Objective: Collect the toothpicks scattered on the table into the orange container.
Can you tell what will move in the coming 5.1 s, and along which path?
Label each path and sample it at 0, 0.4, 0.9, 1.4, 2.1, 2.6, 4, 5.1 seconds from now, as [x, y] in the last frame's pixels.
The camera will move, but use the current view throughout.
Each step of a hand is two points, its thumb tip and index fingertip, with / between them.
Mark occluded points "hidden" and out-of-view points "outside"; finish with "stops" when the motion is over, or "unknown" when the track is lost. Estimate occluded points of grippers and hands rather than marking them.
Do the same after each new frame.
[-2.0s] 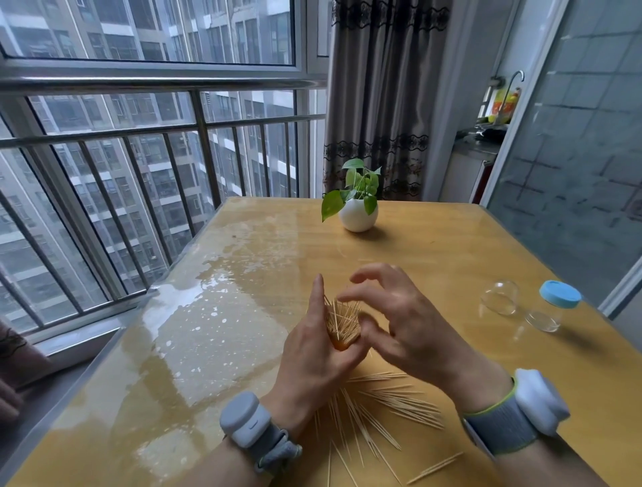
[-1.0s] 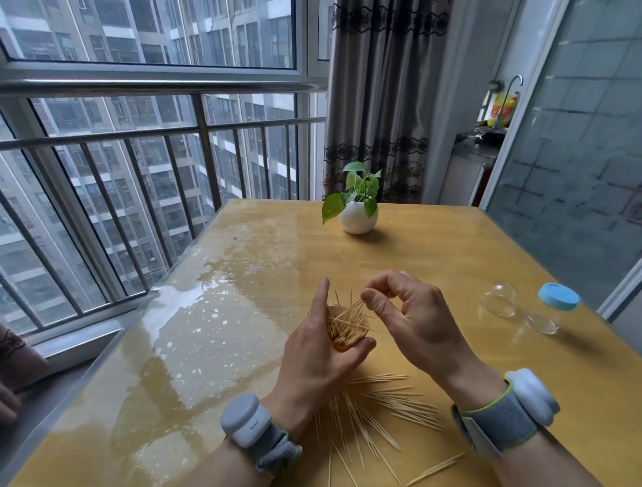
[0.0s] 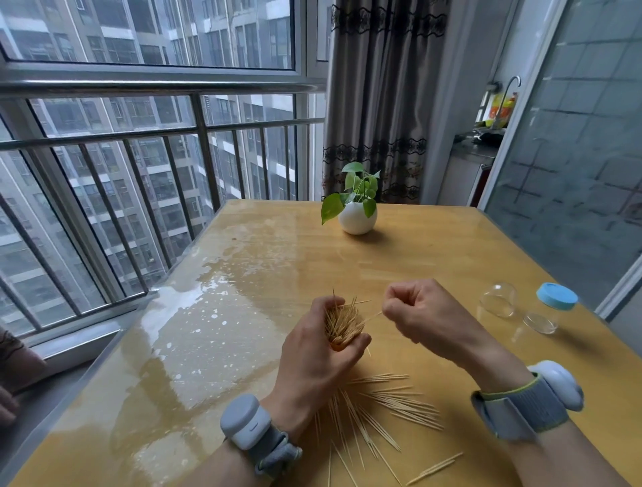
orange toothpick container: [343, 332] [352, 336] [352, 339] [272, 313] [261, 333] [261, 333] [258, 322] [324, 320]
bunch of wooden toothpicks: hidden hidden hidden [329, 355] [329, 355] [329, 355] [332, 383] [376, 316]
bunch of wooden toothpicks: [403, 406] [403, 406] [403, 406] [403, 406] [383, 401] [370, 401] hidden [385, 399]
left hand: [373, 337]/[348, 302] [380, 344]/[358, 307] [380, 347]/[362, 310] [299, 325]/[272, 278] [349, 465]/[316, 369] [321, 392]/[299, 340] [268, 342]/[278, 323] [350, 331]/[333, 310]
right hand: [375, 312]/[392, 330] [366, 294]/[376, 320] [355, 287]/[357, 287] [325, 295]/[333, 283] [378, 424]/[386, 349] [384, 481]/[363, 364] [325, 369]/[348, 370] [369, 304]/[374, 317]

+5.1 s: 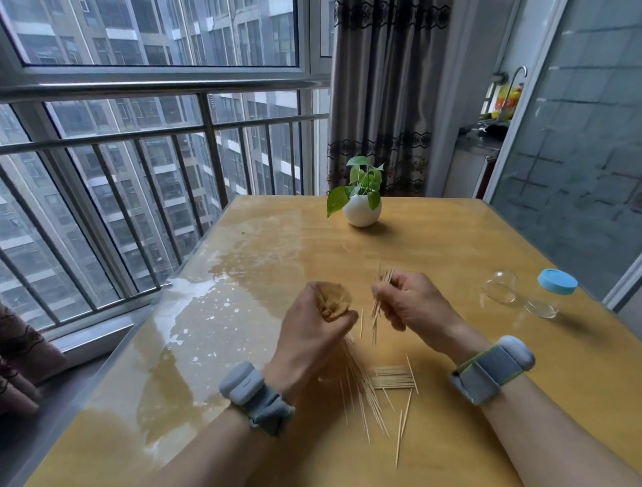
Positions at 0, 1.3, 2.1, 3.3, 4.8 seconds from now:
orange toothpick container: [332, 305] [359, 322] [342, 316] [347, 319] [346, 314]
bunch of wooden toothpicks: [380, 296] [358, 306] [342, 296] stops
left hand: [356, 315]/[340, 295] [382, 330]/[369, 308] [366, 317]/[353, 303] [373, 317]/[356, 305] [372, 314]/[352, 298]
right hand: [374, 290]/[379, 301] [364, 278]/[348, 268] [350, 318]/[353, 308] [352, 293]/[350, 293] [365, 319]/[378, 337]

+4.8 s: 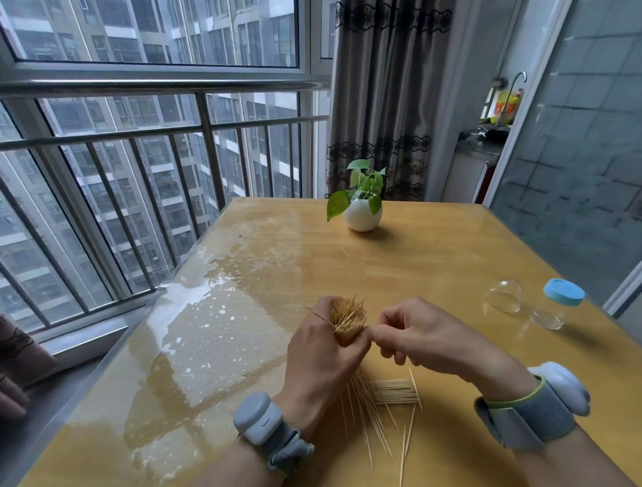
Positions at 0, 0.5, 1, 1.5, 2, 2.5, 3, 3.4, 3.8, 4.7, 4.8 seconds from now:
orange toothpick container: [347, 325] [352, 330] [351, 329] [345, 327] [336, 325] [327, 323] [292, 343] [289, 352] stops
bunch of wooden toothpicks: [393, 393] [393, 393] [393, 393] [393, 393] [393, 393] [393, 393] [371, 393] [382, 397] [373, 394] [377, 384] [371, 380]
left hand: [375, 326]/[353, 308] [378, 334]/[359, 311] [362, 334]/[355, 317] [376, 328]/[351, 310] [379, 339]/[366, 321] [353, 328]/[333, 309] [326, 359]/[288, 301] [350, 395]/[373, 351] [354, 383]/[372, 350] [380, 380]/[376, 362] [374, 379]/[374, 349]
right hand: [367, 331]/[381, 351] [375, 320]/[396, 320] [339, 343]/[340, 329] [349, 287]/[348, 290] [310, 290]/[307, 279] [349, 288]/[358, 270] [341, 410]/[386, 362] [387, 415]/[403, 386] [376, 388]/[378, 379] [383, 386]/[397, 390] [377, 391]/[395, 391]

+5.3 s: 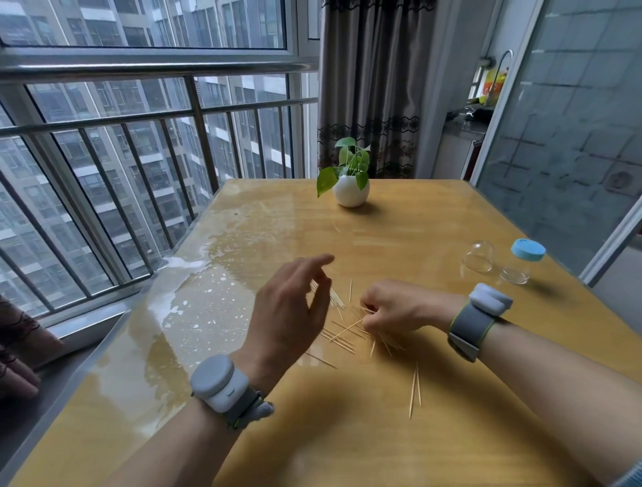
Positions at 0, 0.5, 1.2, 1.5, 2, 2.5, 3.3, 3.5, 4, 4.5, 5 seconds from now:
orange toothpick container: [285, 304] [285, 304] [283, 292] [282, 292] [284, 290] [283, 293] [278, 289] [278, 291] [280, 288] [282, 294] [283, 303]
bunch of wooden toothpicks: [367, 316] [331, 254] [289, 277] [285, 284] [286, 284] [287, 289] [278, 284] [278, 286] [280, 281] [283, 284] [283, 286]
left hand: [319, 275]/[321, 252] [267, 285]/[262, 254] [307, 299]/[295, 279] [306, 294]/[295, 284] [311, 290]/[297, 281] [312, 288]/[297, 285] [304, 288]/[291, 288] [306, 288]/[294, 283] [300, 301]/[285, 261] [319, 308]/[266, 244] [264, 305]/[271, 275]
right hand: [366, 319]/[380, 319] [330, 254]/[332, 258] [286, 278]/[291, 282] [289, 269]/[282, 273] [294, 274]/[295, 271] [289, 271]/[280, 272] [281, 287]/[289, 285] [279, 289]/[285, 288] [285, 312]/[277, 310] [287, 261]/[282, 266] [295, 258]/[300, 275]

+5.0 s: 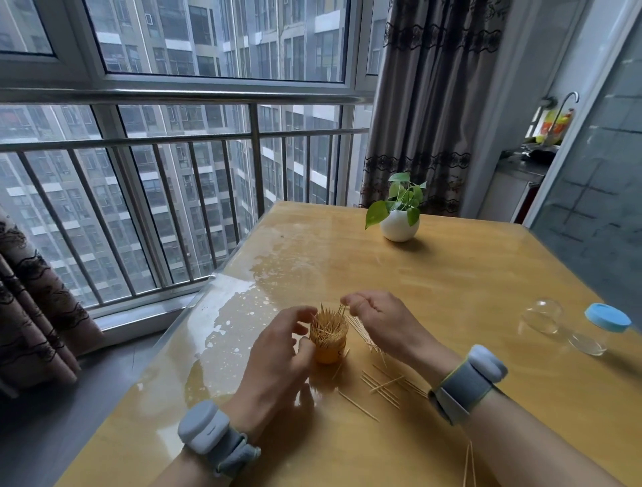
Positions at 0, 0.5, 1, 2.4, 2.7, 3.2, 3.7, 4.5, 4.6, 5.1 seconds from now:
orange toothpick container: [329, 341] [329, 341] [329, 341] [329, 341] [329, 341] [329, 341] [329, 341] [337, 330] [332, 321] [307, 316]
small bunch of wooden toothpicks: [361, 331] hidden hidden [361, 331] [373, 320] [336, 300] [329, 321] hidden hidden hidden
small bunch of wooden toothpicks: [382, 388] [382, 388] [382, 388] [382, 388] [382, 388] [382, 388] [382, 388] [378, 380] [375, 378] [345, 381]
left hand: [309, 340]/[317, 308] [335, 329]/[329, 327] [324, 305]/[329, 299] [352, 316]/[350, 315] [345, 310]/[351, 298] [320, 295]/[345, 295] [318, 294]/[329, 275] [360, 332]/[345, 281] [351, 326]/[336, 277] [330, 323]/[313, 276]
right hand: [343, 294]/[346, 311] [333, 298]/[334, 311] [345, 287]/[335, 280] [361, 338]/[378, 339] [369, 312]/[371, 316] [333, 295]/[338, 305] [333, 306]/[322, 290] [388, 335]/[401, 320] [376, 354]/[382, 325] [345, 366]/[335, 346]

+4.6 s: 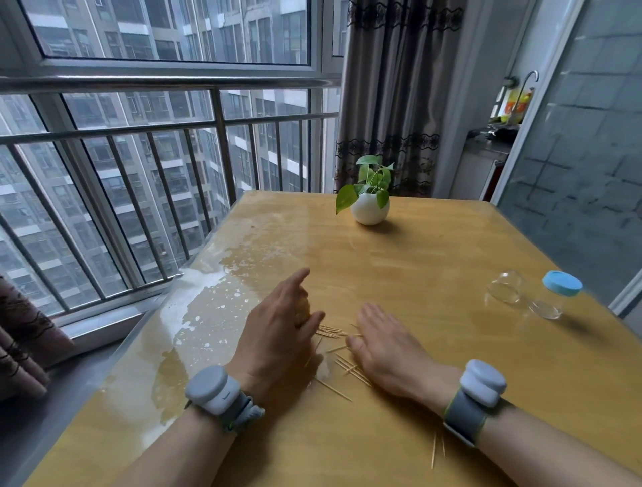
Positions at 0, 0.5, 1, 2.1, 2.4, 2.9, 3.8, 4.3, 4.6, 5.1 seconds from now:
orange toothpick container: [302, 307] [278, 304] [267, 317] [267, 317] [267, 317] [267, 317] [267, 317] [271, 311] [284, 311] hidden
small bunch of wooden toothpicks: [346, 359] [316, 364] [368, 359] [364, 354] [347, 356] [339, 355] [301, 265] [263, 278] [270, 294] [282, 285]
left hand: [321, 311]/[304, 263] [301, 310]/[281, 264] [349, 348]/[336, 310] [340, 330]/[334, 307] [327, 338]/[318, 307] [332, 359]/[324, 314] [274, 314]/[236, 277] [293, 318]/[273, 296] [302, 320]/[290, 298] [321, 322]/[314, 307]
right hand: [348, 336]/[355, 307] [318, 351]/[309, 332] [398, 424]/[384, 341] [359, 386]/[363, 337] [347, 363]/[349, 343] [348, 352]/[351, 351] [299, 279]/[302, 281] [270, 292]/[270, 295] [290, 287]/[281, 280] [284, 299]/[288, 280]

